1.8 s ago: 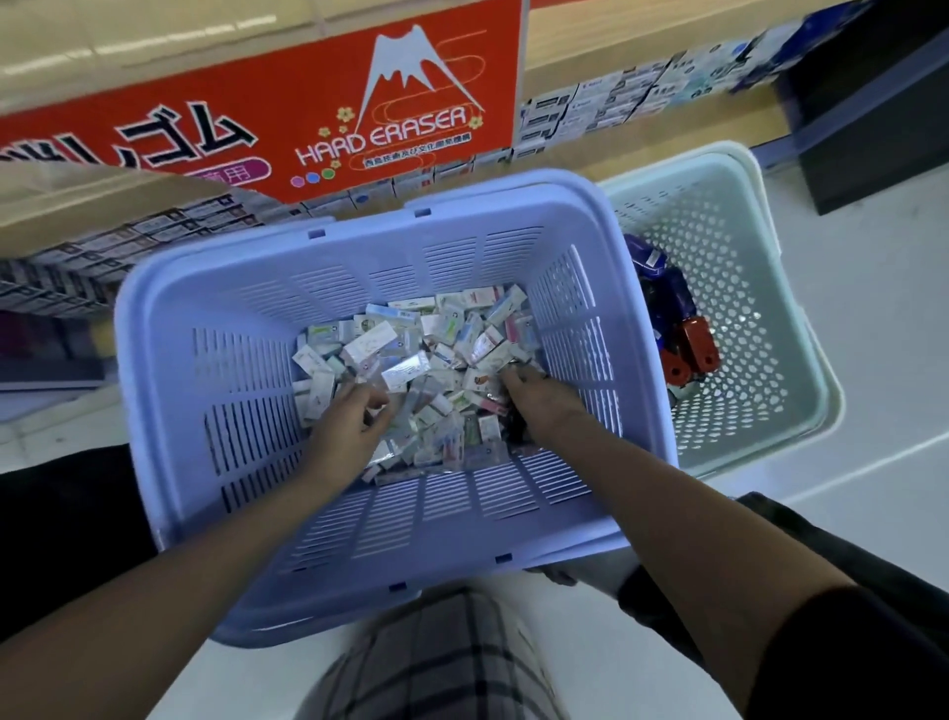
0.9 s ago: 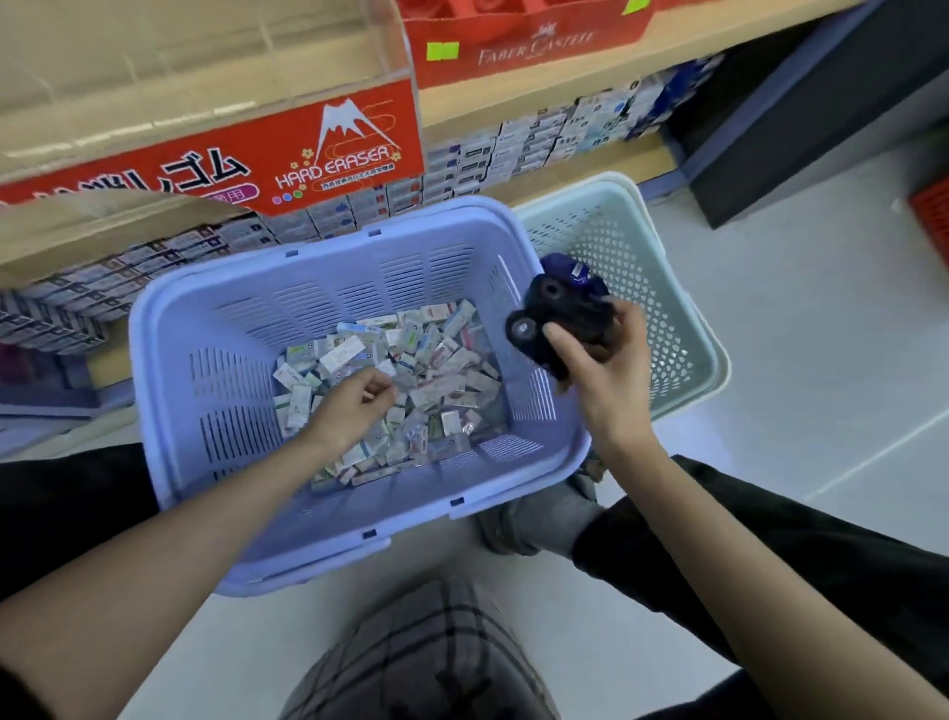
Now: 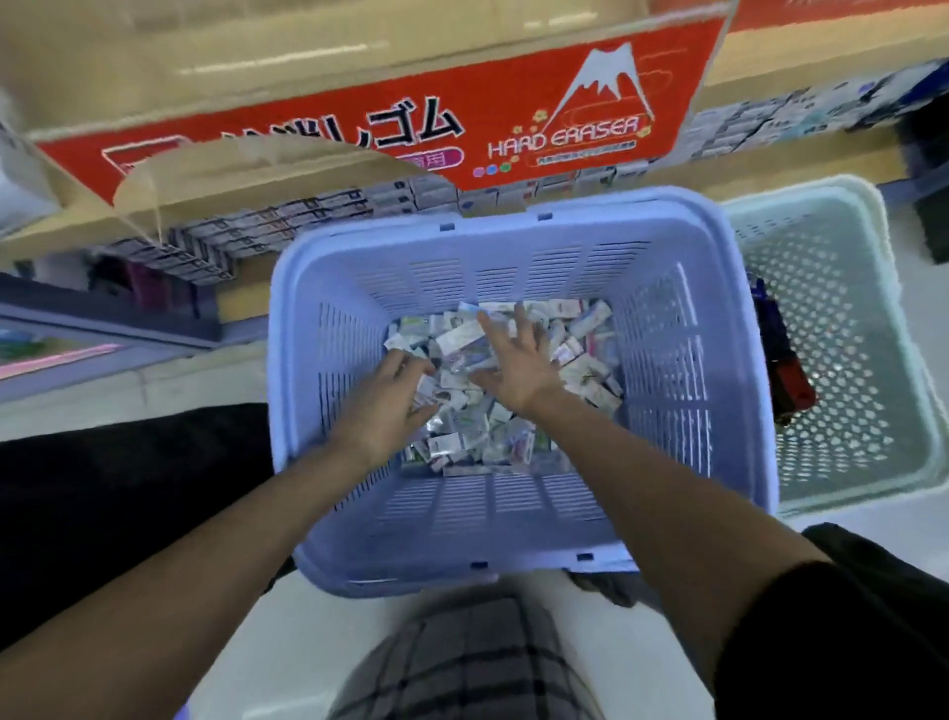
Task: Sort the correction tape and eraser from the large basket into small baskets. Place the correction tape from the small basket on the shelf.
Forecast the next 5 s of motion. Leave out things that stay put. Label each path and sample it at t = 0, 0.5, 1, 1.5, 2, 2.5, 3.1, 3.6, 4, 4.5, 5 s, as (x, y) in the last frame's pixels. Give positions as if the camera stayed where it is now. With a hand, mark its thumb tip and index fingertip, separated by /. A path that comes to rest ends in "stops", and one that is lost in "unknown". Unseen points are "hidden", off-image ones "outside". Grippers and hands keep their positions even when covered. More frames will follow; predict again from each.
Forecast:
large blue basket: (519, 389) (519, 389) (519, 389) (519, 389) (510, 370) (355, 365) (361, 340) stops
small pale green basket: (830, 344) (830, 344) (830, 344) (830, 344) (830, 344) (830, 344) (830, 344) (830, 344) (811, 367) (834, 328) (820, 325)
left hand: (433, 403)/(425, 365) (440, 416)/(443, 370) (458, 435)/(448, 383) (454, 404)/(449, 369) (285, 431)/(263, 349) (155, 455)/(58, 399) (391, 397)/(394, 330) (926, 344)/(878, 302) (768, 257)/(771, 197) (713, 253)/(691, 191) (680, 268)/(677, 222)
right hand: (472, 372)/(479, 313) (515, 459)/(488, 426) (545, 407)/(547, 363) (592, 408)/(582, 373) (731, 436)/(766, 339) (535, 440)/(536, 341) (689, 422)/(687, 359) outside (844, 470)/(849, 482) (930, 415)/(940, 409) outside

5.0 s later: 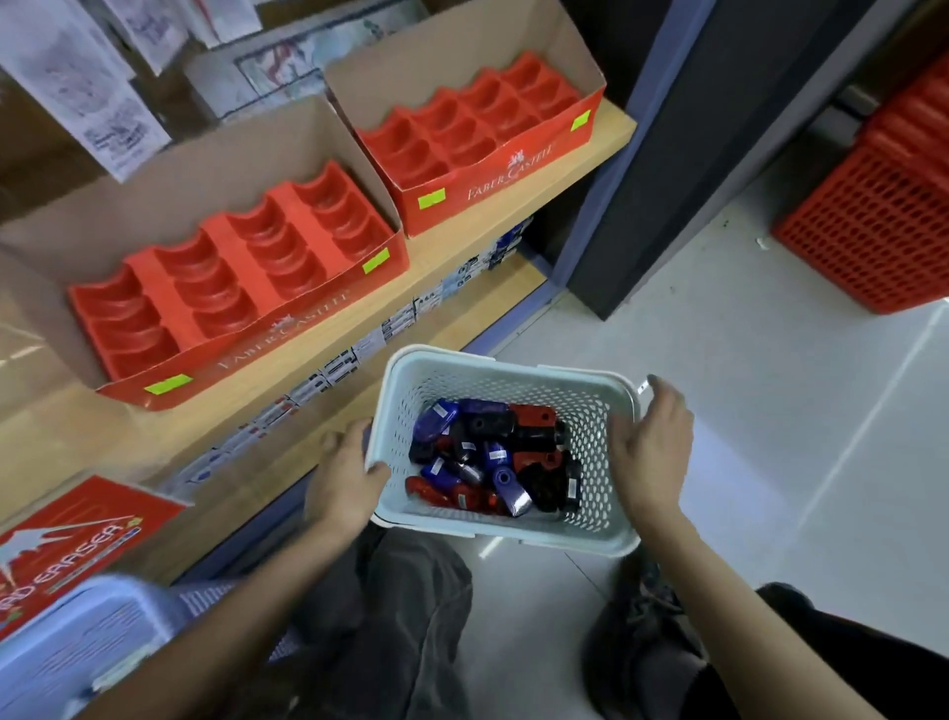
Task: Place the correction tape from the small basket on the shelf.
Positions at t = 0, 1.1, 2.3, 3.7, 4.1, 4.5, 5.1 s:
black correction tape: hidden (451, 381) (112, 271) stops
translucent blue correction tape: hidden hidden hidden (452, 413) (449, 387) (379, 367) outside
red correction tape: (534, 417) (534, 417) (534, 417) (531, 418) (528, 391) (472, 329) (58, 379)
black correction tape: hidden hidden hidden (531, 439) (551, 435) (517, 445) (203, 309)
left hand: (384, 459)/(369, 419) (436, 396)/(435, 358) (104, 443)/(36, 359) (455, 419)/(456, 429) (448, 394)/(471, 383) (457, 372)/(460, 375) outside
right hand: (608, 415)/(639, 385) (462, 386)/(447, 353) (176, 287)/(110, 225) (542, 418)/(551, 409) (552, 396)/(549, 372) (504, 340)/(490, 299) (220, 220)/(281, 231)

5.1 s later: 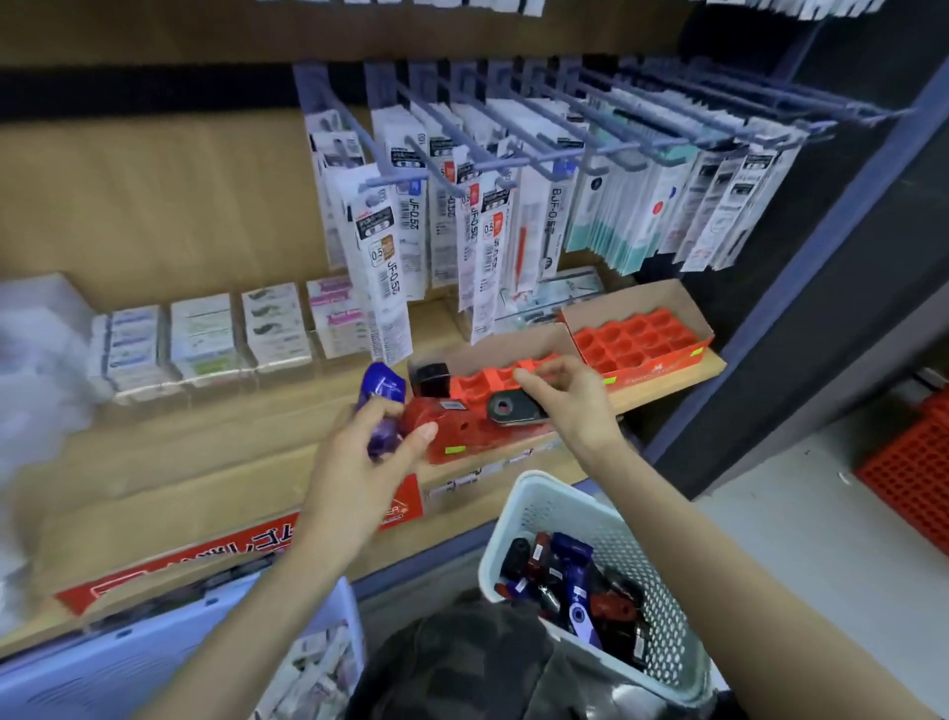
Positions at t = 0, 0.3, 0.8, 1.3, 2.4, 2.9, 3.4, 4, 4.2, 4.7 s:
translucent blue correction tape: (381, 404) (313, 418) (301, 418) (304, 416) (383, 400) (394, 399) (409, 406) (578, 364) (635, 322) (581, 331)
red correction tape: (436, 420) (375, 424) (365, 423) (368, 421) (434, 420) (482, 365) (477, 380) stops
black correction tape: (517, 407) (439, 390) (441, 395) (426, 389) (437, 405) stops
left hand: (437, 427)/(426, 424) (365, 431)/(355, 433) (355, 430)/(341, 432) (351, 432)/(343, 428) (429, 425)/(417, 419) (407, 409)/(385, 386) (408, 419)/(412, 385) (567, 384)/(562, 354) (578, 439)/(557, 378) (530, 454)/(539, 407)
right hand: (514, 370)/(533, 381) (423, 396)/(440, 373) (429, 401)/(452, 381) (439, 393)/(421, 375) (440, 428)/(439, 377) (482, 375)/(477, 347) (483, 388)/(477, 368) (590, 380)/(585, 355) (638, 334)/(641, 309) (598, 329)/(572, 314)

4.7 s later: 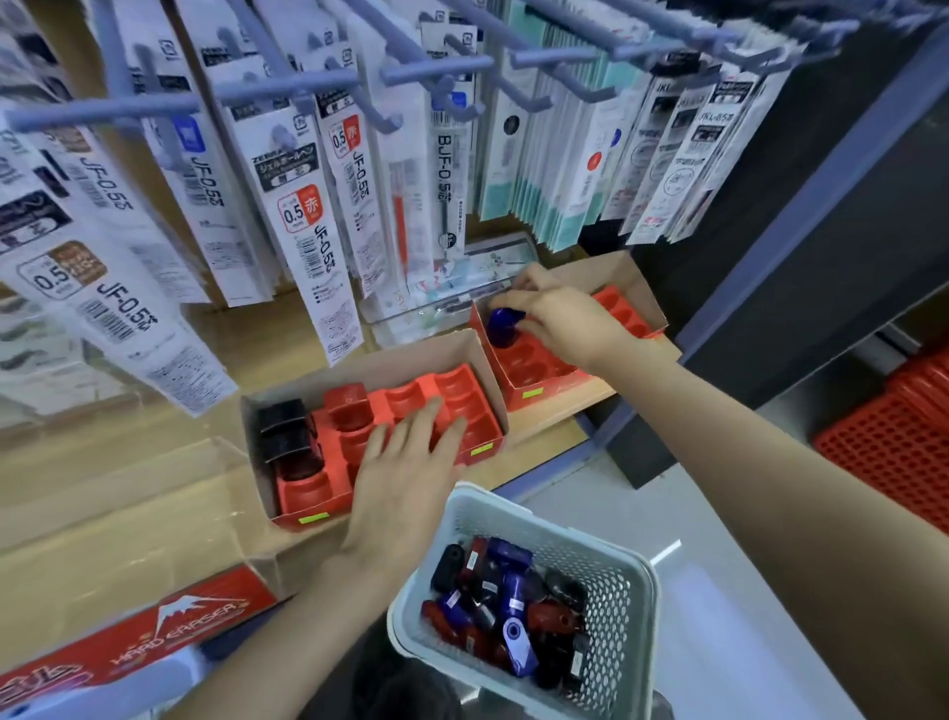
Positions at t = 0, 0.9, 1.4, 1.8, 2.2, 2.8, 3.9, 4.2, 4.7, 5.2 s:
red correction tape: (552, 616) (542, 618) (551, 597) (562, 595) (540, 549) (384, 418) (355, 421) stops
translucent gray correction tape: hidden (489, 580) (487, 581) (488, 575) (471, 549) (290, 544) (447, 395) (584, 315) (538, 313) (541, 309)
left hand: (437, 488)/(447, 429) (471, 588)/(472, 560) (483, 593)/(483, 576) (493, 593)/(480, 564) (486, 567)/(483, 526) (324, 558)/(294, 497) (455, 416)/(440, 397) (517, 427)/(511, 376) (512, 426)/(536, 365) (498, 576)/(509, 559)
right hand: (524, 323)/(492, 303) (555, 638)/(545, 606) (544, 600)/(547, 587) (564, 580)/(554, 582) (535, 542)/(533, 534) (382, 429)/(394, 398) (477, 418)/(455, 402) (596, 317)/(588, 307) (543, 306)/(528, 279) (575, 558)/(561, 550)

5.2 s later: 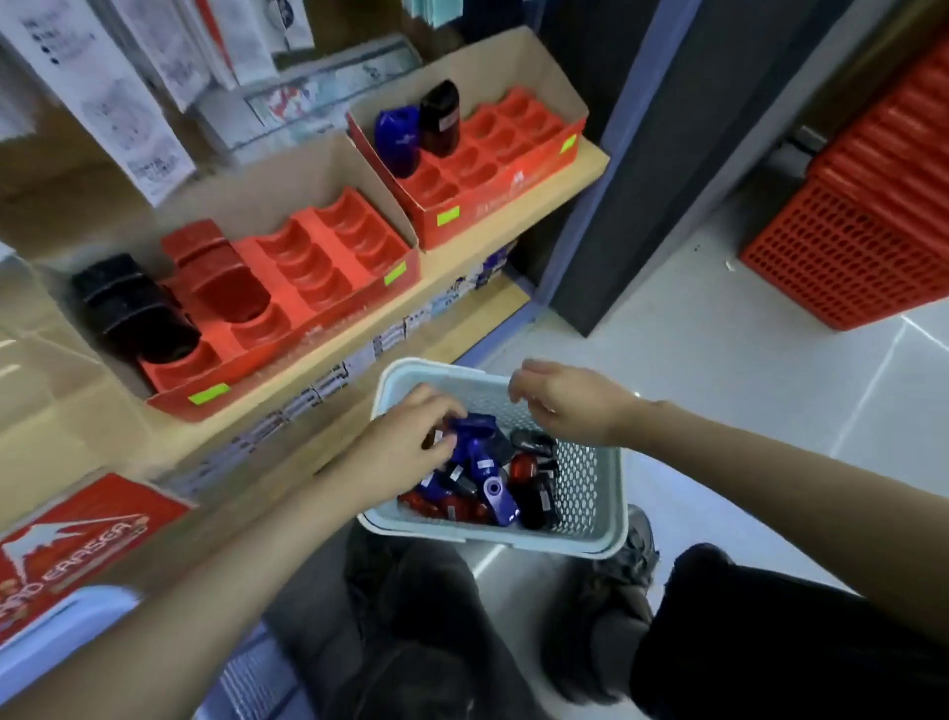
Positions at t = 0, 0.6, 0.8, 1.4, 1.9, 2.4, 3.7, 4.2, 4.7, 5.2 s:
blue correction tape: (474, 426) (474, 426) (474, 426) (490, 437) (477, 419) (350, 375) (286, 215) (304, 240) (295, 231) (295, 231)
blue correction tape: (498, 499) (498, 499) (497, 487) (529, 435) (523, 415) (404, 271) (270, 203) stops
translucent blue correction tape: (480, 460) (480, 460) (480, 460) (480, 460) (480, 460) (480, 460) (480, 460) (480, 460) (480, 460) (502, 458)
left hand: (455, 431)/(465, 413) (449, 469)/(426, 435) (458, 444)/(431, 432) (485, 446)/(477, 422) (481, 424)/(476, 402) (359, 392)/(313, 361) (282, 220)/(246, 169) (311, 268)/(257, 192) (454, 420)/(461, 413) (470, 448)/(464, 430)
right hand: (533, 396)/(519, 394) (486, 513)/(497, 470) (485, 504)/(497, 471) (519, 443)/(525, 445) (515, 427)/(529, 416) (415, 269)/(437, 258) (395, 245)/(379, 209) (420, 258)/(410, 226) (534, 471)/(522, 464) (495, 468)/(508, 456)

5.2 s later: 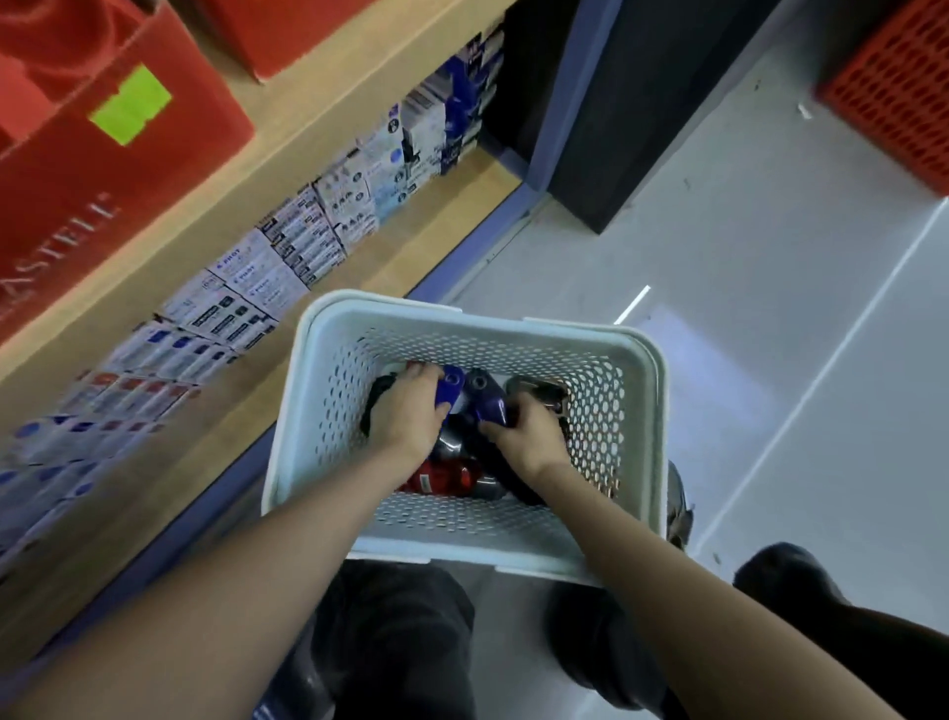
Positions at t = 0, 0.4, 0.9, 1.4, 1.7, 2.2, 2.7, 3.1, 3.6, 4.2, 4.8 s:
blue correction tape: (448, 386) (458, 404) (425, 363) outside hidden outside outside outside stops
translucent blue correction tape: (491, 408) (523, 397) (507, 377) (379, 237) (316, 47) outside outside outside stops
translucent gray correction tape: hidden hidden (436, 447) (436, 447) (436, 447) (436, 447) (436, 447) (436, 447) (436, 447) (451, 442) (409, 347)
translucent gray correction tape: hidden hidden hidden hidden hidden (484, 455) (484, 455) (484, 455) (484, 455) (490, 436) (502, 329)
left hand: (448, 400)/(439, 376) (469, 405)/(441, 390) (421, 346)/(431, 339) outside unknown
right hand: (481, 423)/(498, 405) (507, 411)/(521, 403) (490, 383)/(499, 373) (330, 284)/(348, 203) (181, 33)/outside outside outside outside (516, 461)/(518, 432) (493, 454)/(511, 431) (497, 369)/(531, 328)

